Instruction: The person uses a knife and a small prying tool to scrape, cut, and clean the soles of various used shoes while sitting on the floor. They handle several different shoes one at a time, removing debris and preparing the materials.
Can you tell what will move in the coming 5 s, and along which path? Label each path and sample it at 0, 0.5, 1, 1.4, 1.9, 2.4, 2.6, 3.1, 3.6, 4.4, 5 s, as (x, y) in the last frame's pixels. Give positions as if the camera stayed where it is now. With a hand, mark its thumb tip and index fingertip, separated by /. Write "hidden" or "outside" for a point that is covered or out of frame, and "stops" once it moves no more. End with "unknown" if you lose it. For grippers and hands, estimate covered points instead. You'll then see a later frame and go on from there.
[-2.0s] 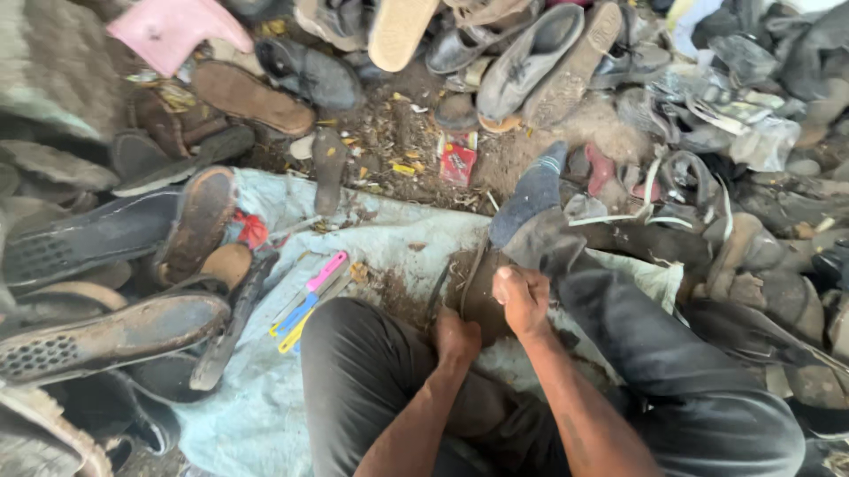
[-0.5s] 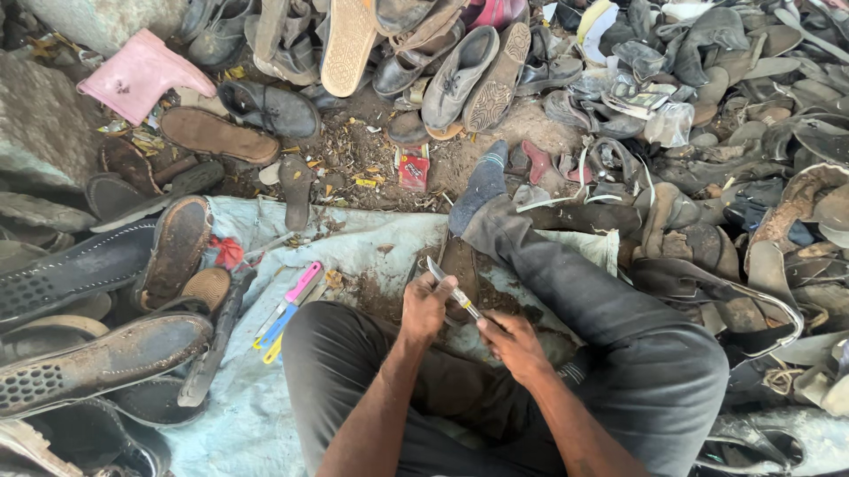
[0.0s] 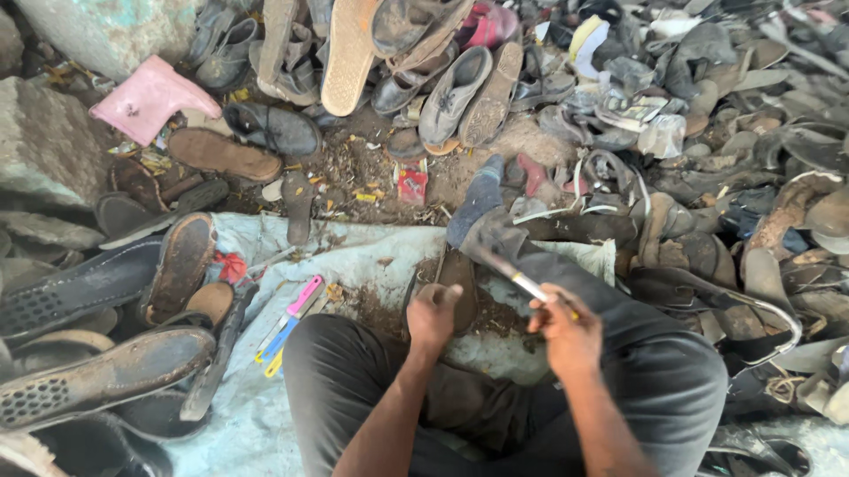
knife with yellow handle: (533, 289) (523, 325) (505, 324) (509, 302) (507, 335) (517, 328) (528, 317) (506, 279) (488, 288) (488, 277) (478, 269)
dark brown shoe sole: (458, 285) (455, 285) (455, 286) (456, 285) (454, 288) (454, 277) (453, 281) (458, 290) (460, 290) (460, 281) (366, 334)
thin brown insole piece: hidden hidden hidden hidden hidden hidden hidden (446, 266) (415, 264) hidden hidden
left hand: (461, 292)/(447, 291) (474, 329)/(430, 283) (476, 332)/(431, 286) (476, 327)/(430, 281) (468, 342)/(430, 288) (472, 318)/(462, 309) (454, 297)/(447, 295) (434, 289)/(430, 284) (382, 274)/(383, 272) (457, 268)/(441, 267) (324, 353)/(328, 341)
right hand: (545, 300)/(539, 289) (530, 330)/(531, 318) (524, 340)/(525, 326) (536, 323)/(530, 313) (531, 348)/(529, 336) (544, 336)/(536, 329) (549, 331)/(544, 322) (516, 321)/(514, 301) (464, 312)/(464, 308) (460, 307)/(469, 307) (477, 298)/(480, 317)

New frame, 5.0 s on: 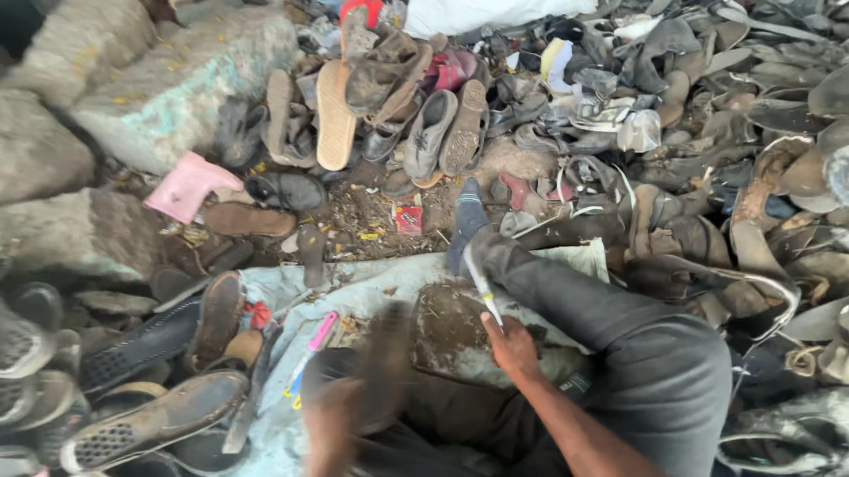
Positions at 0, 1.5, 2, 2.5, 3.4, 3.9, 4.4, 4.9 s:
knife with yellow handle: (483, 289) (512, 231) (460, 326) (470, 319) (451, 293) (453, 304) (461, 328) (460, 331)
dusty gray-black shoe with buckle strap: (535, 138) (504, 174) (422, 281) (441, 293) (435, 294) stops
left hand: (346, 385)/(350, 374) (423, 307)/(421, 305) (442, 300)/(420, 291) (454, 322)/(444, 302) (434, 315)/(435, 298) (428, 319)/(429, 304) stops
right hand: (485, 317)/(493, 335) (508, 235)/(511, 209) (462, 357)/(461, 349) (480, 354)/(477, 353) (469, 318)/(469, 303) (477, 341)/(474, 314) (467, 328)/(468, 325) (461, 334)/(460, 344)

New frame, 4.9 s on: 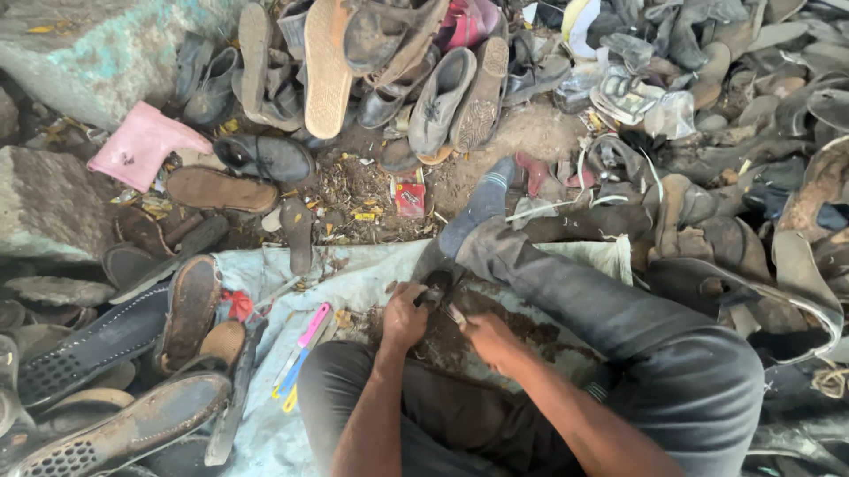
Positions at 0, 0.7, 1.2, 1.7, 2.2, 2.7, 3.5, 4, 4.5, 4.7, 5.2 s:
knife with yellow handle: (458, 317) (450, 312) (450, 343) (450, 354) (459, 368) (474, 363) (478, 363) (480, 370) (476, 367) (477, 370) (520, 355)
dusty gray-black shoe with buckle strap: (435, 282) (434, 282) (436, 279) (435, 285) (444, 284) (454, 293) (463, 292) (464, 288) (465, 286) (456, 282) (429, 306)
left hand: (425, 303)/(424, 286) (435, 299)/(429, 285) (438, 296)/(427, 281) (442, 291)/(431, 277) (451, 292)/(441, 283) (460, 290)/(462, 292) (481, 309)/(461, 288) (490, 339)/(484, 325) (485, 340)/(480, 322) (474, 343)/(468, 328) (508, 317)/(500, 315)
right hand: (459, 321)/(456, 330) (450, 320)/(453, 335) (452, 348)/(452, 355) (451, 360)/(448, 370) (460, 380)/(458, 388) (475, 375)/(473, 386) (473, 367)/(475, 361) (477, 384)/(474, 388) (468, 376)/(470, 387) (477, 384)/(480, 387) (512, 363)/(518, 362)

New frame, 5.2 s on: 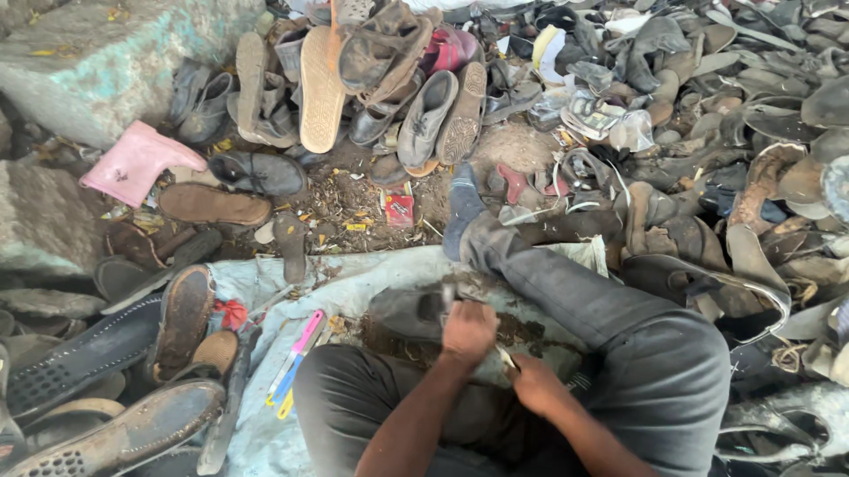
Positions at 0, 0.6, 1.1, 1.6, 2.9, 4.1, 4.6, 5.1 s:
knife with yellow handle: (507, 359) (476, 330) (469, 348) (469, 322) (451, 344) (454, 324) (460, 307) (457, 316)
dusty gray-black shoe with buckle strap: (418, 314) (391, 319) (391, 318) (400, 314) (409, 308) (405, 297) (420, 289) (415, 295)
left hand: (494, 321)/(486, 319) (458, 290)/(445, 289) (449, 283)/(445, 286) (445, 273)/(438, 279) (425, 282)/(418, 291) (430, 309)/(419, 309) (432, 292)/(427, 293) (432, 298)/(428, 295)
right hand: (500, 367)/(505, 367) (479, 341)/(483, 340) (474, 368)/(477, 364) (470, 333)/(472, 326) (456, 362)/(459, 356) (454, 336)/(457, 332) (457, 317)/(456, 311) (457, 325)/(452, 313)

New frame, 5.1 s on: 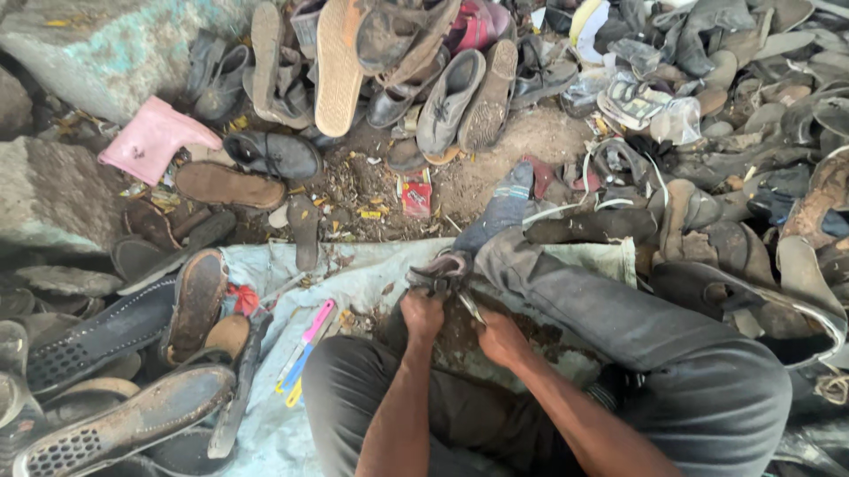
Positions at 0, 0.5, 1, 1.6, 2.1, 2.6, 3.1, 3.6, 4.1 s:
knife with yellow handle: (472, 309) (469, 312) (466, 312) (469, 345) (478, 323) (471, 304) (472, 323) (473, 340) (478, 358)
dusty gray-black shoe with buckle strap: (430, 285) (428, 285) (430, 286) (437, 286) (433, 270) (440, 274) (441, 275) (445, 273) (450, 278)
left hand: (447, 289)/(443, 285) (449, 288)/(444, 286) (448, 289)/(449, 287) (454, 297)/(438, 296) (449, 293)/(445, 288) (452, 290)/(447, 289) (451, 294)/(446, 293) (455, 291)/(450, 287) (458, 285)/(461, 287)
right hand: (472, 319)/(468, 305) (476, 329)/(472, 315) (478, 337)/(474, 330) (473, 359)/(470, 344) (480, 335)/(481, 328) (471, 312)/(471, 306) (473, 333)/(473, 332) (474, 351)/(474, 351) (476, 375)/(481, 368)

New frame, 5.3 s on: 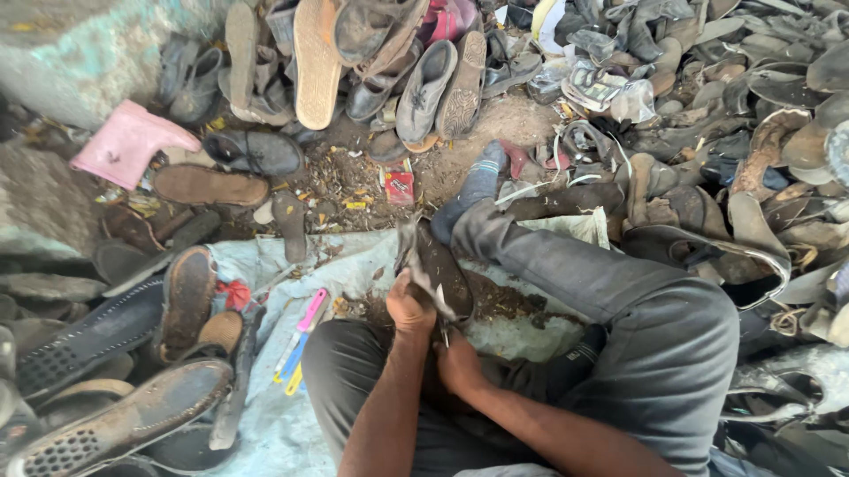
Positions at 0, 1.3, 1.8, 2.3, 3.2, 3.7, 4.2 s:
knife with yellow handle: (443, 318) (443, 280) (465, 312) (458, 305) (494, 316) (490, 281) (484, 285)
dusty gray-black shoe with buckle strap: (432, 272) (419, 270) (426, 288) (428, 308) (438, 255) (434, 265) (451, 246)
left hand: (404, 262)/(411, 261) (422, 305)/(417, 298) (424, 320)/(419, 314) (431, 335)/(422, 333) (442, 276)/(431, 277) (453, 281)/(435, 270) (453, 281)/(444, 271)
right hand: (437, 339)/(442, 329) (458, 296)/(448, 283) (492, 324)/(480, 314) (483, 324)/(479, 321) (533, 347)/(508, 313) (523, 326)/(510, 291) (522, 329)/(507, 293)

